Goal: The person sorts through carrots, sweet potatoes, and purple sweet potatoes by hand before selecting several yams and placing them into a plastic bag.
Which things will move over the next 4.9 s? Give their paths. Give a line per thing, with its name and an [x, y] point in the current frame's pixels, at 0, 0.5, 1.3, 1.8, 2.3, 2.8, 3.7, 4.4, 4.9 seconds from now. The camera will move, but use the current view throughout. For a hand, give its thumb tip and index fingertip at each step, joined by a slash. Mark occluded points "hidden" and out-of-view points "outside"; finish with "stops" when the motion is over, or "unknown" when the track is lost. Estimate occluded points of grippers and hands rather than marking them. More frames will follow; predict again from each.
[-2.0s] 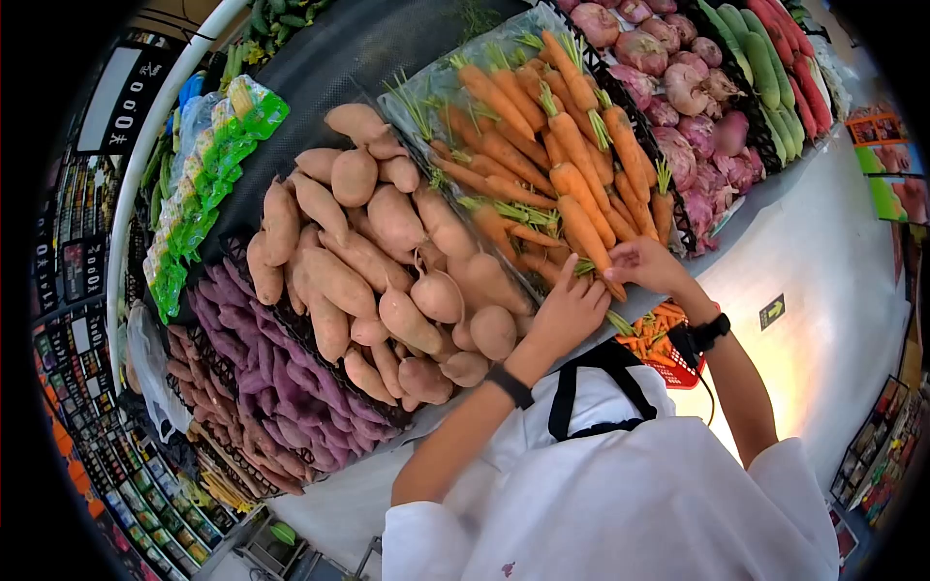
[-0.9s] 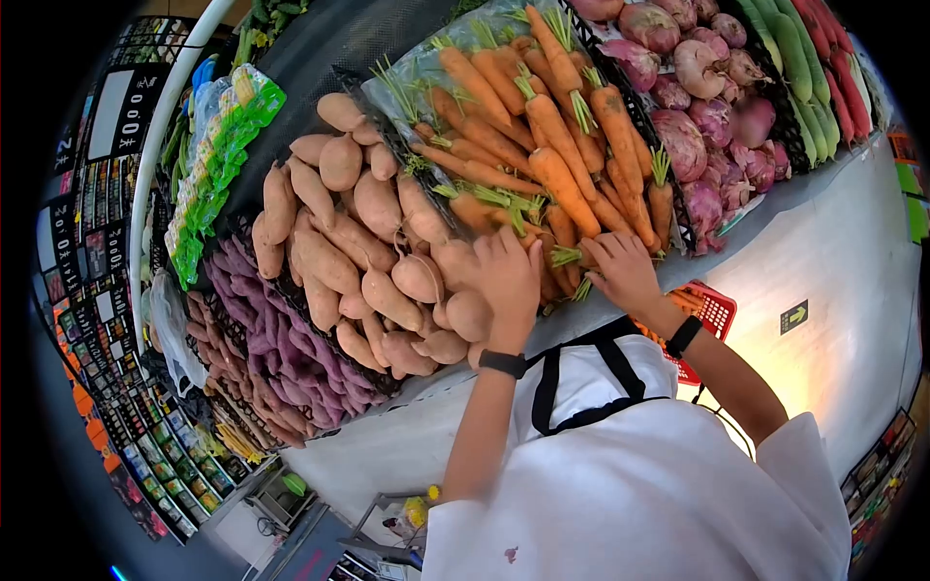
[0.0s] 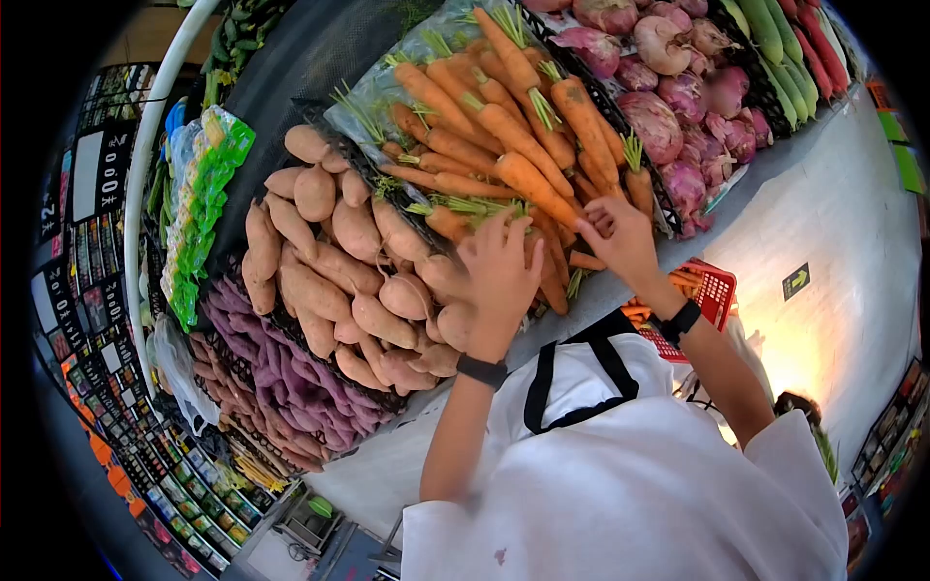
thick blunt carrot: [535, 187] [535, 187] [584, 244] [591, 245] [591, 245] [591, 245] [597, 220] hidden hidden
left hand: [537, 237]/[526, 217] [535, 233]/[524, 217] [542, 238]/[523, 201] [561, 226]/[561, 203] [538, 230]/[549, 207] [571, 253]/[575, 244] [588, 274]/[591, 242] [598, 252]/[598, 215] [598, 252]/[600, 216]
right hand: [573, 226]/[583, 210] [585, 253]/[593, 244] [602, 270]/[615, 258] [615, 229]/[627, 219] [627, 241]/[635, 226] [612, 244]/[625, 231] [610, 220]/[618, 196] [626, 211]/[656, 173] [630, 204]/[654, 174]

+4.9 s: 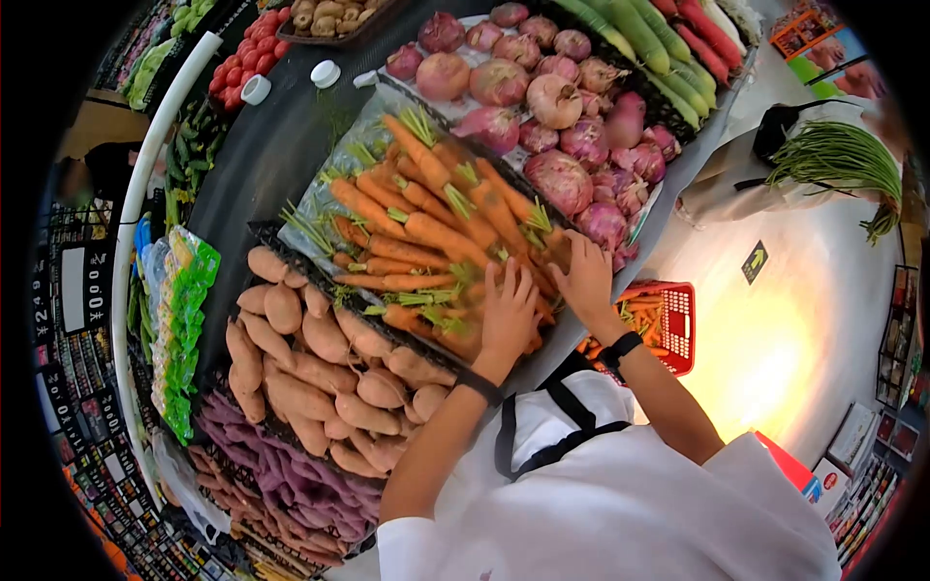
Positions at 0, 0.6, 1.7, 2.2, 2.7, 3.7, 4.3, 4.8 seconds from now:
long carrot with short stem: [446, 240] [446, 240] hidden hidden hidden [433, 357] [410, 286] [398, 244]
left hand: [538, 310]/[532, 278] [531, 333]/[523, 312] [438, 234]/[434, 235] unknown
right hand: [555, 259]/[568, 227] [541, 270]/[547, 248] [461, 225]/[475, 165] unknown

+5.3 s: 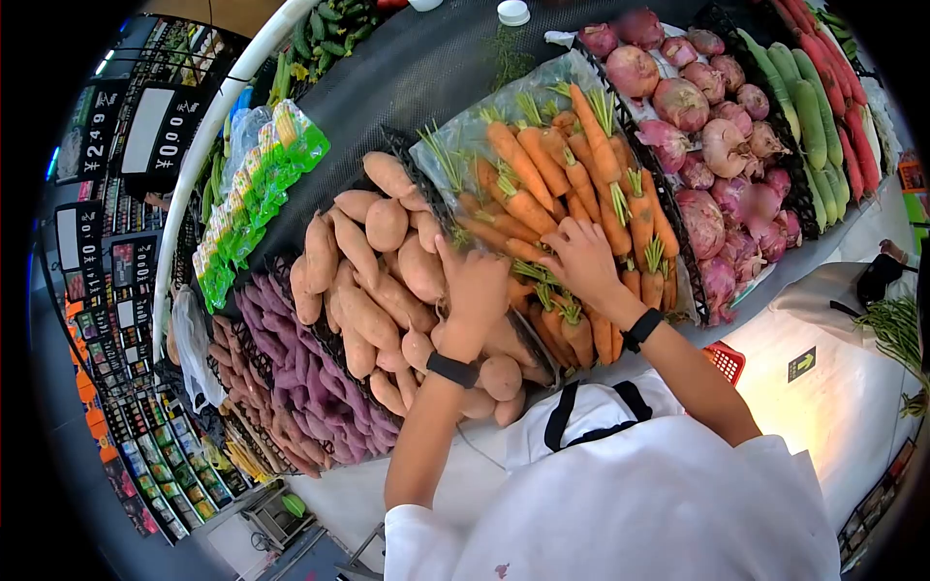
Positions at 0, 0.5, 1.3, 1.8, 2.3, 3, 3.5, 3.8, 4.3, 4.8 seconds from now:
orange carrot with leafy stub: [501, 243] [477, 270] [465, 282] [509, 259] [509, 259] [501, 261] [502, 259] [502, 259] [502, 259] hidden
slender carrot with green stem: hidden hidden hidden hidden hidden [530, 232] [555, 231] [558, 232] [551, 239] [510, 220]
slim orange carrot: hidden hidden hidden hidden hidden hidden hidden hidden [473, 207] [475, 227]
left hand: [495, 280]/[497, 272] [452, 269]/[444, 240] [450, 280]/[437, 250] [472, 216]/[475, 210] [473, 209]/[470, 208] [547, 277]/[508, 257] [510, 275]/[489, 230] [459, 203]/[462, 205] [439, 200]/[444, 192] [461, 272]/[460, 270]
right hand: [549, 255]/[547, 235] [526, 246]/[542, 239] [583, 301]/[589, 289] [561, 287]/[568, 273] [546, 278]/[548, 269] [546, 271]/[548, 252] [586, 246]/[593, 214] [587, 242]/[594, 210] [576, 224]/[583, 195] [502, 217]/[487, 215]

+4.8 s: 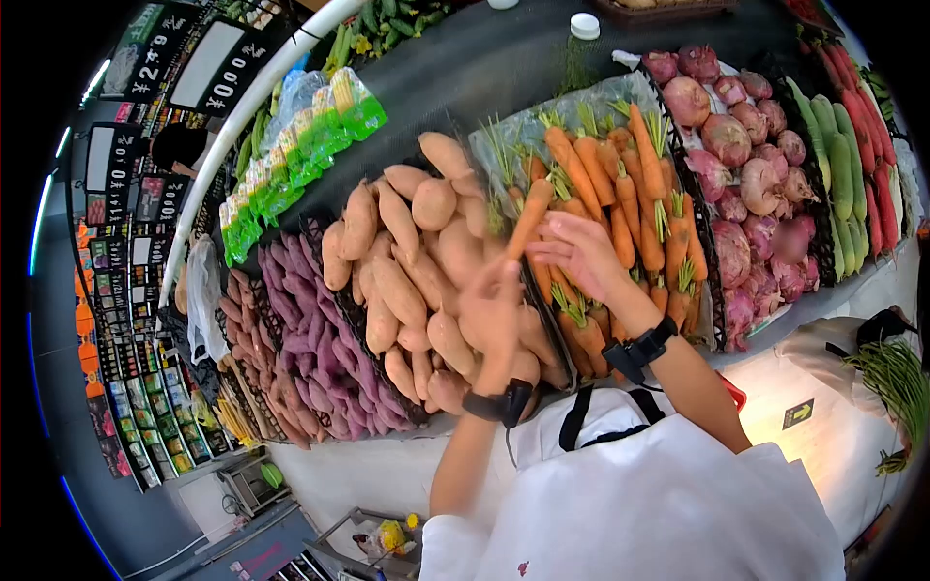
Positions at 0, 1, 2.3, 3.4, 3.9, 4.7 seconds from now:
slender carrot with green stem: [570, 215] [589, 228] [616, 229] [616, 229] [616, 229] hidden
slim orange carrot: [529, 218] [538, 169] hidden hidden hidden hidden
short carrot with green stem: hidden hidden [685, 218] [707, 220] [684, 247] [593, 220]
smooth round-topped carrot: hidden hidden hidden [588, 167] [606, 145] [531, 106]
left hand: [509, 259]/[507, 257] [552, 177]/[534, 149] [564, 149]/[549, 164] [598, 128]/[583, 138] [613, 147]/[607, 141] [513, 147]/[502, 125]
right hand: [558, 212]/[541, 209] [589, 194]/[602, 195] [675, 220]/[692, 208] [752, 222]/[751, 218] [706, 229]/[714, 232] [606, 194]/[614, 191]

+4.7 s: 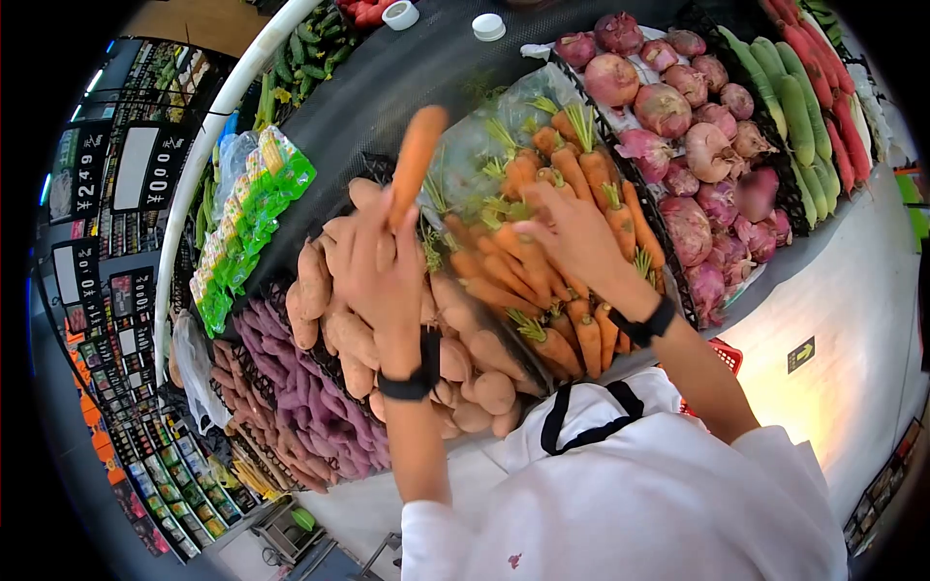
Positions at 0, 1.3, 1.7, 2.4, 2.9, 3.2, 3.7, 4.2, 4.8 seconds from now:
smooth round-topped carrot: [416, 157] [516, 250] hidden hidden hidden hidden hidden hidden hidden
stubby carrot with green stem: hidden hidden hidden hidden hidden [604, 265] [628, 242] [658, 241] [624, 236]
left hand: [410, 205]/[389, 189] [531, 266]/[531, 234] [560, 278]/[552, 234] [550, 275]/[542, 245] [555, 284]/[560, 258] [551, 289]/[559, 260] [557, 283]/[564, 253] [582, 247]/[584, 212] [591, 274]/[595, 259]
right hand: [527, 214]/[537, 208] [573, 228]/[571, 191] [560, 243]/[561, 233] [578, 254]/[582, 274] [571, 254]/[582, 263] [589, 272]/[607, 273] [640, 248]/[650, 215] [659, 241]/[673, 193] [634, 193]/[637, 172]

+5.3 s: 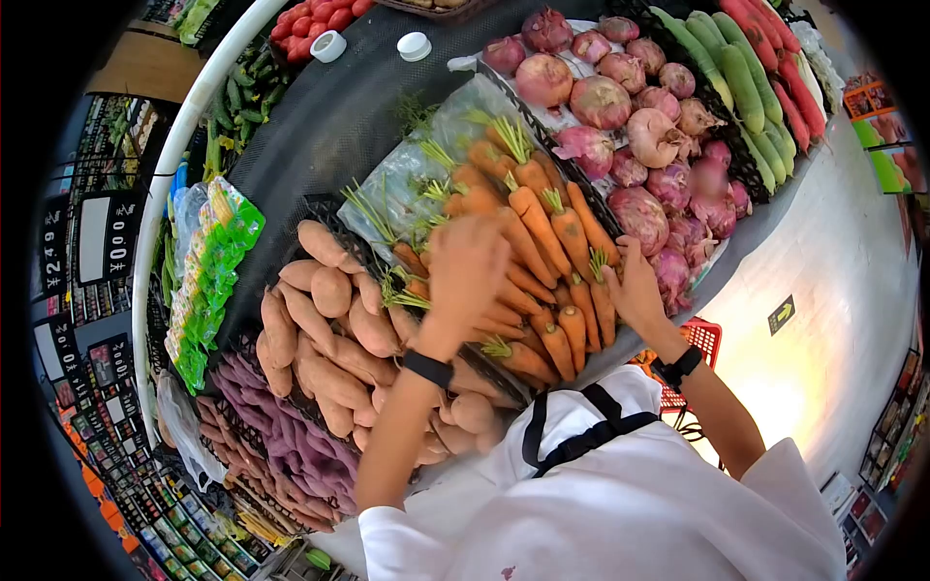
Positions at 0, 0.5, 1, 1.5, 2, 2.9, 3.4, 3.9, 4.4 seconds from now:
narrow stemless carrot: [591, 221] [608, 216] [487, 154] hidden hidden hidden hidden hidden hidden
left hand: [502, 240]/[499, 225] [419, 200]/[414, 193] [464, 173]/[437, 156] [509, 178]/[497, 178] [468, 199]/[449, 181] [435, 252]/[418, 235] [428, 246]/[418, 244] [500, 263]/[481, 237] [479, 204]/[471, 204]
right hand: [606, 262]/[621, 238] [626, 223]/[629, 182] [481, 139]/[477, 130] [504, 162]/[506, 158] [485, 156]/[481, 146] [517, 256]/[518, 228] [556, 275]/[564, 257] [569, 296]/[575, 276] [559, 279]/[562, 262]

